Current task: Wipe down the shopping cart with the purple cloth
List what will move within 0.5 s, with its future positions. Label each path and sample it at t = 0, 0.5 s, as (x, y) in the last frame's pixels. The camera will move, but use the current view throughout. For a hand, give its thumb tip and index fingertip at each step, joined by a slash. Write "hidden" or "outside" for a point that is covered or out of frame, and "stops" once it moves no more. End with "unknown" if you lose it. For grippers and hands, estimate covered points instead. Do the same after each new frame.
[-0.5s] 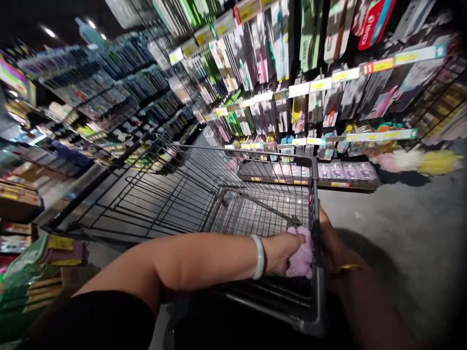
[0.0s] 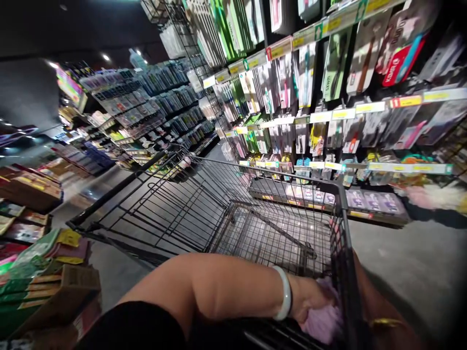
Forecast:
black wire shopping cart: (233, 228) (210, 250)
purple cloth: (307, 283) (278, 267)
right hand: (337, 232)/(328, 225) (352, 265)/(352, 228)

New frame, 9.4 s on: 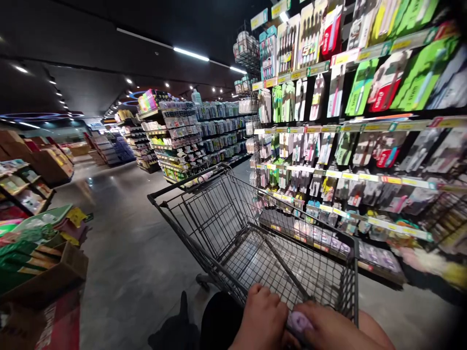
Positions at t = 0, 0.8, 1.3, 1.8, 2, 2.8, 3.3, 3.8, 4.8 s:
black wire shopping cart: (255, 243) (251, 239) (254, 233) (256, 233) (257, 232) (249, 231) (248, 238) stops
purple cloth: (301, 322) (336, 308) (349, 284) (343, 292) (334, 292) (312, 280) (310, 282) (306, 288) (314, 262)
left hand: (292, 324)/(280, 316) (297, 325)/(284, 318) (300, 327)/(285, 315) (296, 314)/(281, 307) (289, 318)/(273, 303) (316, 335)/(290, 287) (305, 335)/(282, 334) (301, 345)/(283, 338) (306, 325)/(288, 323)
right hand: (309, 327)/(301, 328) (352, 320)/(338, 313) (361, 309)/(342, 294) (336, 292)/(336, 295) (326, 292)/(327, 295) (307, 276)/(307, 277) (303, 277)/(304, 278) (305, 282)/(305, 285) (307, 256)/(311, 262)

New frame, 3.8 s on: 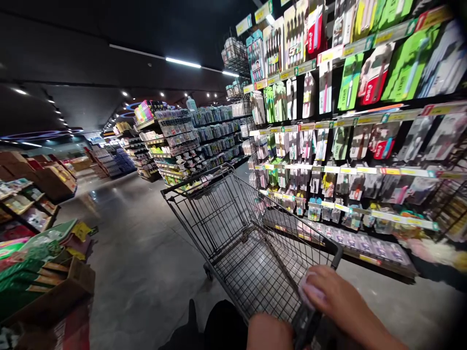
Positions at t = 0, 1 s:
purple cloth: (309, 291) (316, 263)
left hand: outside/(289, 344) (310, 329)/(292, 329)
right hand: (308, 285)/(307, 287) (308, 257)/(313, 264)

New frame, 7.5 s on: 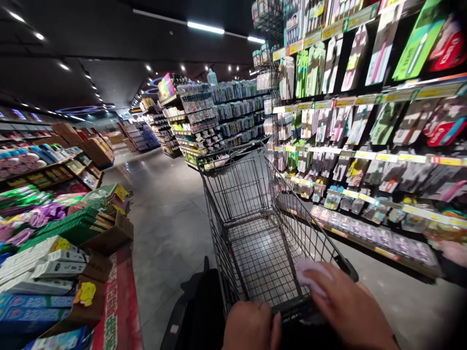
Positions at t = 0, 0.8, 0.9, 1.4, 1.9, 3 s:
black wire shopping cart: (259, 228) (264, 227) (264, 226) (275, 228) (272, 227) (254, 219)
purple cloth: (310, 274) (312, 296) (322, 290) (323, 291) (330, 292) (268, 242)
left hand: (270, 316)/(269, 324) (270, 312)/(263, 322) (269, 312)/(262, 322) (269, 299)/(259, 310) (252, 287)/(244, 297) (257, 272)/(258, 279)
right hand: (313, 289)/(299, 273) (322, 308)/(306, 291) (330, 301)/(314, 286) (324, 308)/(308, 286) (328, 308)/(311, 286) (267, 256)/(264, 249)

